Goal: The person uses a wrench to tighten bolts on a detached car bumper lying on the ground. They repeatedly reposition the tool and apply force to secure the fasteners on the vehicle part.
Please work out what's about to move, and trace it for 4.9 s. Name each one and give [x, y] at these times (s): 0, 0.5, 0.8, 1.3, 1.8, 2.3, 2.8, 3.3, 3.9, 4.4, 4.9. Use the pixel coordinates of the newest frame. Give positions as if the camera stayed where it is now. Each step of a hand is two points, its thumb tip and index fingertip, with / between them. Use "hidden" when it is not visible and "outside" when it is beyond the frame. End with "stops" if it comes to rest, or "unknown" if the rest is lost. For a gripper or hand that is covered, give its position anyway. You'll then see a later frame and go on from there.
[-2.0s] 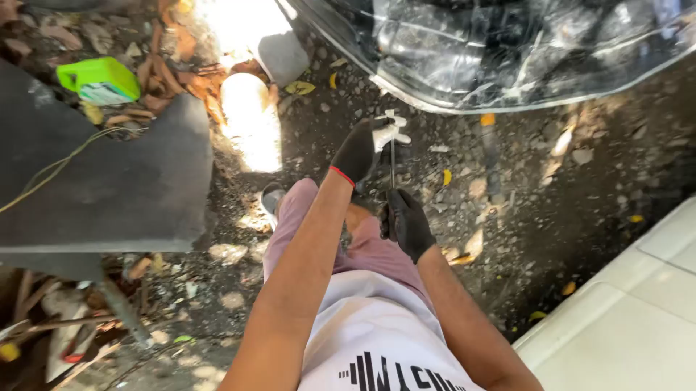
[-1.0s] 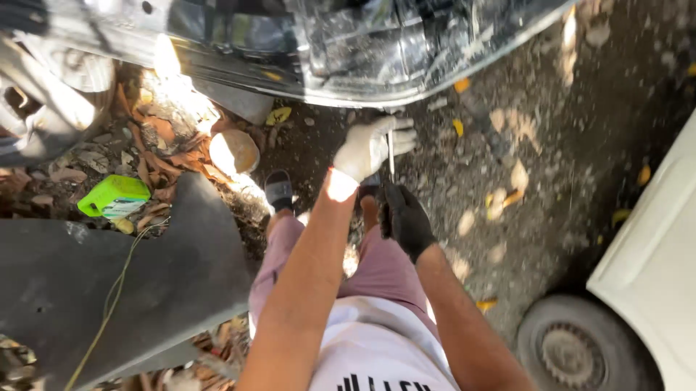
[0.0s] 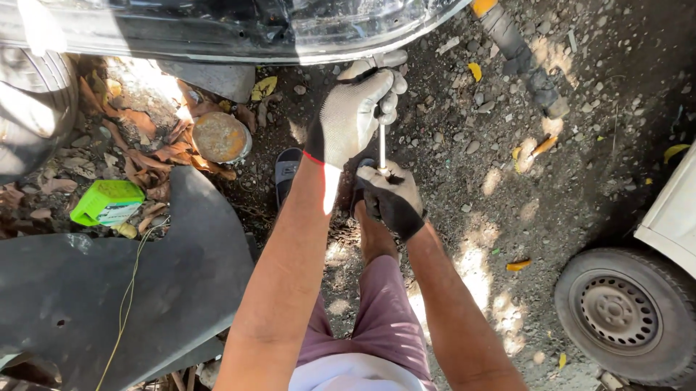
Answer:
left hand: [387, 75]/[402, 62] [384, 75]/[399, 62] [380, 68]/[398, 48] [371, 72]/[382, 63] [376, 78]/[396, 69] [381, 81]/[397, 71] [383, 78]/[397, 69] [372, 71]/[383, 65] [366, 67]/[376, 66] [374, 73]/[384, 63] [381, 81]/[394, 68]
right hand: [364, 170]/[364, 176] [362, 174]/[361, 176] [367, 177]/[372, 178] [363, 183]/[367, 187] [364, 191]/[368, 199] [353, 198]/[366, 200] [348, 192]/[359, 190] [374, 162]/[365, 172] [373, 184]/[373, 181] [369, 186]/[365, 190] [348, 199]/[363, 201]

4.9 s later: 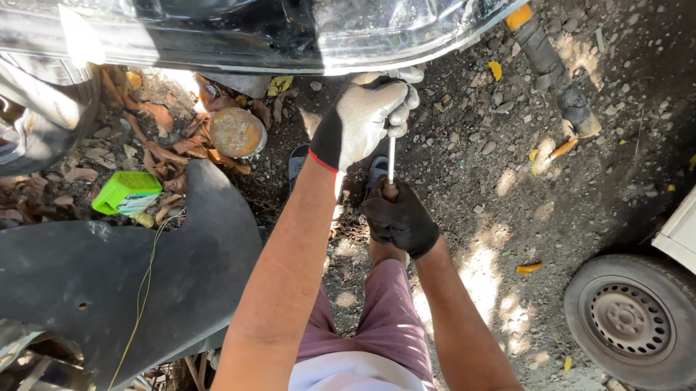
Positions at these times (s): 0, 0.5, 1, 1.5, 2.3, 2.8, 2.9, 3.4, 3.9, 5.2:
long screwdriver with brown handle: [391, 155] [390, 152] [389, 155] [402, 150] [383, 159] [387, 149] [390, 148] [398, 143] [385, 162] [374, 159]
left hand: [406, 91]/[419, 78] [397, 84]/[408, 80] [387, 84]/[396, 86] [397, 91]/[410, 80] [395, 91]/[410, 80] [390, 85]/[409, 72] [389, 81]/[408, 68] [388, 79]/[399, 73] [389, 80]/[400, 76] [396, 91]/[411, 83]
right hand: [367, 205]/[381, 208] [366, 188]/[373, 190] [387, 189]/[379, 202] [401, 189]/[402, 204] [365, 196]/[372, 204] [372, 190]/[374, 187] [374, 189]/[378, 185] [384, 180]/[390, 182] [391, 185]/[377, 209] [363, 200]/[361, 202]

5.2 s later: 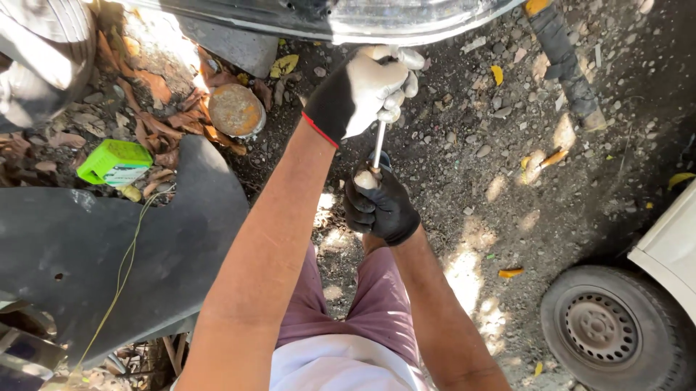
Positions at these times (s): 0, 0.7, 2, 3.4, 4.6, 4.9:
left hand: [408, 72]/[424, 66] [390, 54]/[397, 58] [392, 53]/[402, 56] [391, 46]/[401, 46] [393, 60]/[397, 52] [398, 65]/[398, 52]
right hand: [365, 179]/[363, 182] [374, 165]/[374, 168] [386, 155]/[370, 185] [375, 158]/[364, 187] [367, 187]/[384, 186] [366, 191]/[381, 185]

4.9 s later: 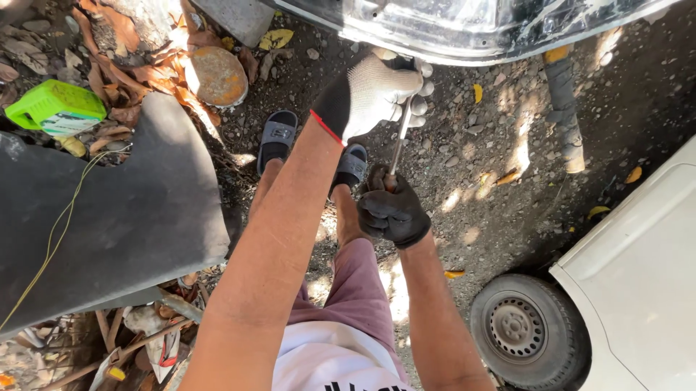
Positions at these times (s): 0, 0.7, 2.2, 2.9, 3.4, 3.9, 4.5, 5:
long screwdriver with brown handle: [399, 144] [417, 146] [407, 154] [399, 143] [395, 147] stops
left hand: [424, 86]/[426, 73] [411, 102]/[428, 89] [436, 64]/[449, 70] [427, 68]/[439, 75] [417, 62]/[423, 70] [416, 63]/[424, 67] [427, 59]/[431, 73] [424, 65]/[425, 74]
right hand: [369, 199]/[384, 196] [409, 180]/[389, 194] [392, 180]/[389, 191] [370, 181]/[377, 185] [389, 166]/[369, 182] [386, 168]/[370, 184] [378, 167]/[365, 184] [375, 167]/[367, 187]

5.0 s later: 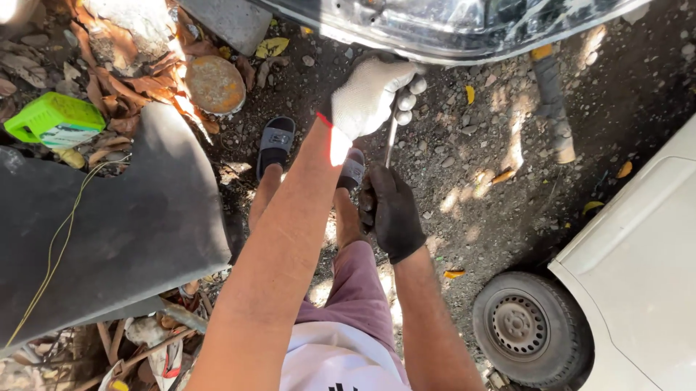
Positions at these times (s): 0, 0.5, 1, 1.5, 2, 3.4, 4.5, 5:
left hand: [417, 67]/[418, 75] [421, 80]/[427, 87] [404, 62]/[413, 65] [407, 70]/[409, 73] [417, 70]/[422, 72] [417, 80]/[424, 77] [411, 76]/[414, 83] [413, 80]/[418, 82]
right hand: [375, 166]/[368, 185] [355, 190]/[370, 191] [359, 175]/[366, 182] [382, 166]/[370, 185] [380, 166]/[372, 189] [377, 184]/[378, 181] [380, 170]/[363, 186] [381, 170]/[369, 190]

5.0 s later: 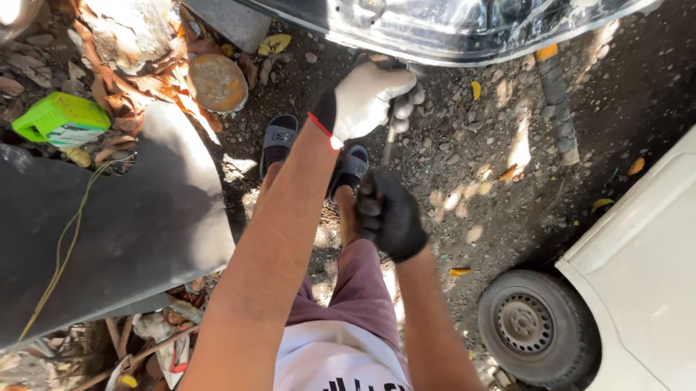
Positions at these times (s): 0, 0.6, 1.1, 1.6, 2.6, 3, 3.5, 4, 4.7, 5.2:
long screwdriver with brown handle: [387, 150] [372, 145] [376, 141] [395, 148] [385, 146] [389, 147] [378, 149] [376, 146] [400, 140] [396, 149]
left hand: [413, 82]/[419, 83] [410, 91]/[424, 92] [410, 79]/[423, 80] [413, 75]/[419, 70] [413, 78]/[425, 74] [394, 25]/[426, 64] [386, 26]/[408, 65] [384, 24]/[396, 68] [391, 23]/[409, 80] [399, 27]/[419, 72]
right hand: [381, 173]/[369, 193] [348, 178]/[352, 192] [351, 173]/[354, 189] [400, 166]/[377, 188] [391, 165]/[372, 191] [394, 176]/[374, 193] [367, 167]/[354, 189] [363, 164]/[349, 182] [396, 164]/[378, 184] [389, 170]/[372, 193]

